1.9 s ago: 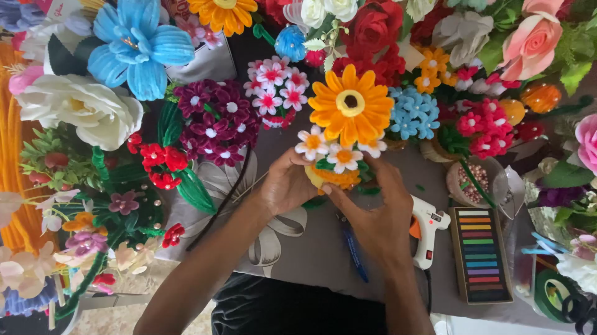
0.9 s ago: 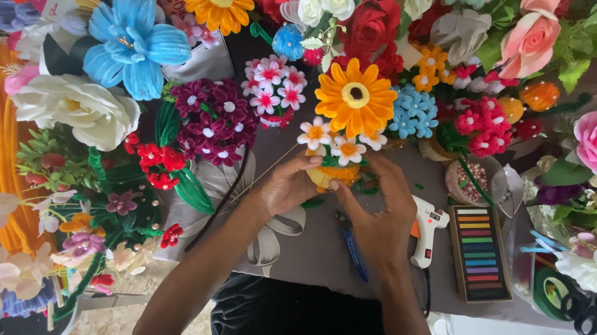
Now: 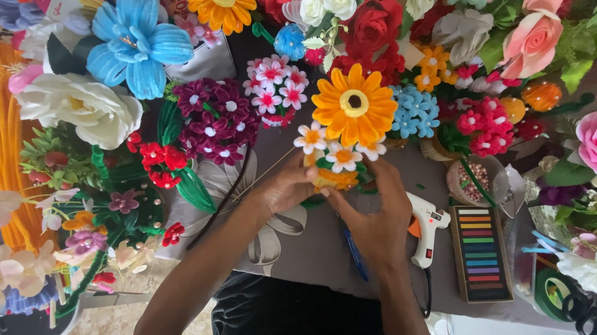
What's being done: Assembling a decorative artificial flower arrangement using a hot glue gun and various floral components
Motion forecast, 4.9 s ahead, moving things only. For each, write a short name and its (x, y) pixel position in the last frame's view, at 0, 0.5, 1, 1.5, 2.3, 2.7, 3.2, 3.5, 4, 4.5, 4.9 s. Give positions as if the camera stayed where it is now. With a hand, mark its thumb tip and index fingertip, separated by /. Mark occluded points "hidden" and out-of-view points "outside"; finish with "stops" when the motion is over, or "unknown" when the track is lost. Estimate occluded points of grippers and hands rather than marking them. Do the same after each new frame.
potted orange sunflower and white daisy arrangement: (347, 130) (356, 131) (348, 128) (337, 140) (332, 145) stops
left hand: (316, 171)/(342, 144) (338, 190)/(346, 151) (341, 188)/(341, 153) (328, 188)/(332, 148) (320, 181)/(330, 150) (324, 186)/(327, 143) (298, 196)/(295, 172) (305, 175)/(298, 157) (302, 161)/(305, 156) stops
right hand: (329, 188)/(363, 152) (326, 187)/(362, 150) (332, 181)/(366, 146) (321, 183)/(355, 148) (319, 186)/(345, 158) (350, 195)/(371, 166) (389, 228)/(404, 209) (363, 227)/(373, 207) (340, 190)/(346, 179) (334, 182)/(338, 176) (336, 182)/(337, 177)

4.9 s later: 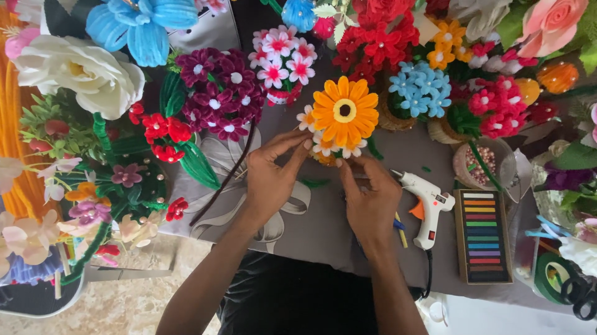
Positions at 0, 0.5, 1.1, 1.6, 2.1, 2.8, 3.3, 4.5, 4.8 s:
small green pipe-cleaner leaf: (315, 183) (315, 183) (315, 183) (315, 183) (315, 183) (315, 183) (323, 193) (379, 215) (376, 209)
left hand: (308, 142)/(312, 135) (310, 142)/(313, 135) (311, 142)/(314, 135) (311, 143)/(313, 136) (311, 142)/(313, 135) (316, 189)/(320, 176) (332, 197)/(334, 194) (380, 217)/(382, 219) (373, 215)/(370, 218)
right hand: (343, 160)/(344, 156) (342, 160)/(343, 155) (342, 159)/(344, 157) (342, 158)/(343, 155) (343, 158)/(346, 156) (368, 180)/(373, 172) (415, 229)/(444, 220) (392, 211)/(385, 222) (426, 217)/(433, 213)

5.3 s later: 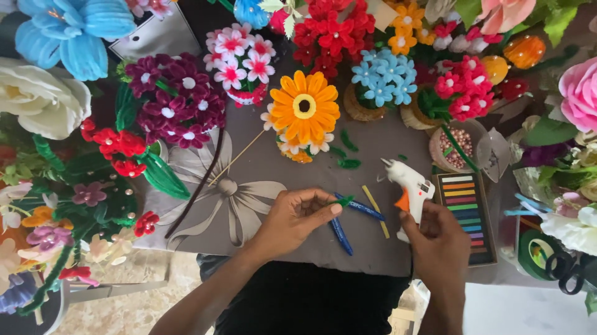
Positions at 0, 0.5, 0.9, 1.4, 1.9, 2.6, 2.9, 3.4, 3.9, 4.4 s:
small green pipe-cleaner leaf: (343, 200) (352, 189) (352, 177) stops
white hot glue gun: (411, 188) (427, 205) (426, 221) (414, 219) (415, 216) (412, 219) (416, 218) (410, 219) (416, 219) (416, 218)
left hand: (339, 207)/(340, 213) (348, 194)/(349, 198) (349, 183)/(348, 183) (354, 184)/(353, 183) (352, 184)/(352, 182) (349, 181)/(353, 184) (349, 180)/(355, 182) (347, 181)/(354, 182) (348, 180)/(352, 183) (351, 184)/(354, 184)
right hand: (403, 214)/(416, 206) (409, 230)/(397, 209) (411, 222)/(406, 248) (397, 230)/(406, 224) (398, 225)/(407, 227) (396, 227)/(405, 228) (397, 230)/(411, 223) (392, 230)/(404, 230) (397, 230)/(413, 220) (398, 228)/(411, 226)

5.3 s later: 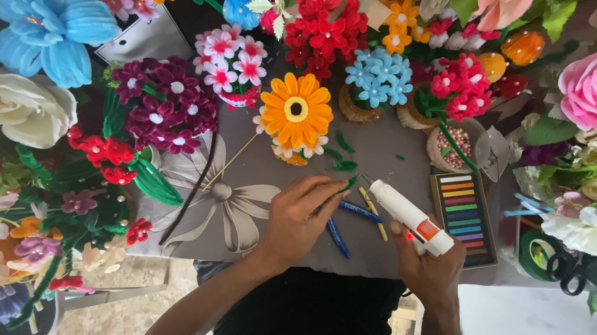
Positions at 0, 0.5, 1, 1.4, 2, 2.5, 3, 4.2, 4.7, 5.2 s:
small green pipe-cleaner leaf: (351, 182) (351, 180) (351, 182) (351, 181) (347, 179) (351, 179) (350, 178) (335, 213) (338, 200) (351, 193)
white hot glue gun: (410, 219) (401, 221) (400, 219) (407, 219) (410, 223) (409, 223) (416, 223) (398, 197) (396, 191) (396, 191)
left hand: (344, 194)/(346, 181) (331, 190)/(345, 182) (336, 197)/(347, 184) (331, 191)/(344, 181) (345, 186)/(349, 182) (344, 186)/(353, 185) (344, 182)/(343, 185) (341, 227)/(337, 225) (348, 210)/(341, 214) (343, 211)/(345, 199)
right hand: (394, 229)/(409, 240) (384, 232)/(396, 234) (385, 230)/(400, 242) (391, 231)/(408, 228) (391, 233)/(404, 231) (389, 235)/(404, 230) (396, 233)/(413, 228) (389, 191)/(384, 225) (347, 234)/(359, 198) (355, 205)/(359, 184)

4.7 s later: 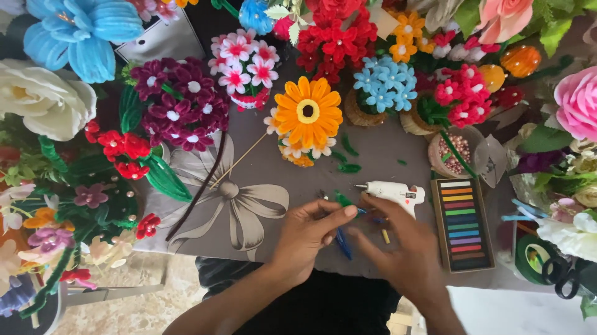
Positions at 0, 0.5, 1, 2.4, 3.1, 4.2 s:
potted orange sunflower and white daisy arrangement: (306, 122) (306, 122) (306, 122) (372, 113) (364, 121) (362, 123)
small green pipe-cleaner leaf: (343, 200) (356, 193) (374, 188) (386, 167) hidden hidden
left hand: (352, 209)/(346, 213) (348, 210)/(350, 200) (323, 173)/(267, 128) (352, 179)/(359, 132) (343, 182)/(348, 138) (339, 183)/(346, 136)
right hand: (351, 232)/(364, 198) (360, 204)/(364, 185) (380, 198)/(386, 181) (383, 182)/(389, 154) (364, 182)/(368, 167) (363, 185)/(361, 166)

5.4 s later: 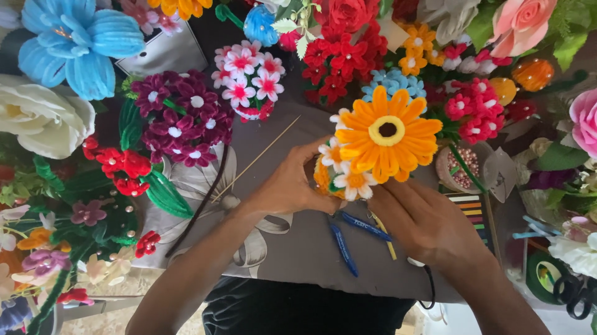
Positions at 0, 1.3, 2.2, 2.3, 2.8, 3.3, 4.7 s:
potted orange sunflower and white daisy arrangement: (374, 145) (375, 146) (363, 136) (365, 138) (367, 139) (363, 135) (374, 149)
small green pipe-cleaner leaf: hidden hidden hidden hidden hidden (370, 180) (365, 203)
left hand: (347, 205)/(355, 160) (345, 206)/(353, 160) (344, 200)/(350, 157) (344, 200)/(350, 152) (343, 201)/(350, 160) (344, 198)/(350, 153) (334, 211)/(353, 152)
right hand: (375, 208)/(368, 190) (373, 200)/(358, 191) (372, 208)/(369, 183) (373, 206)/(368, 183) (370, 209)/(365, 185) (372, 201)/(376, 172) (351, 222)/(365, 190)

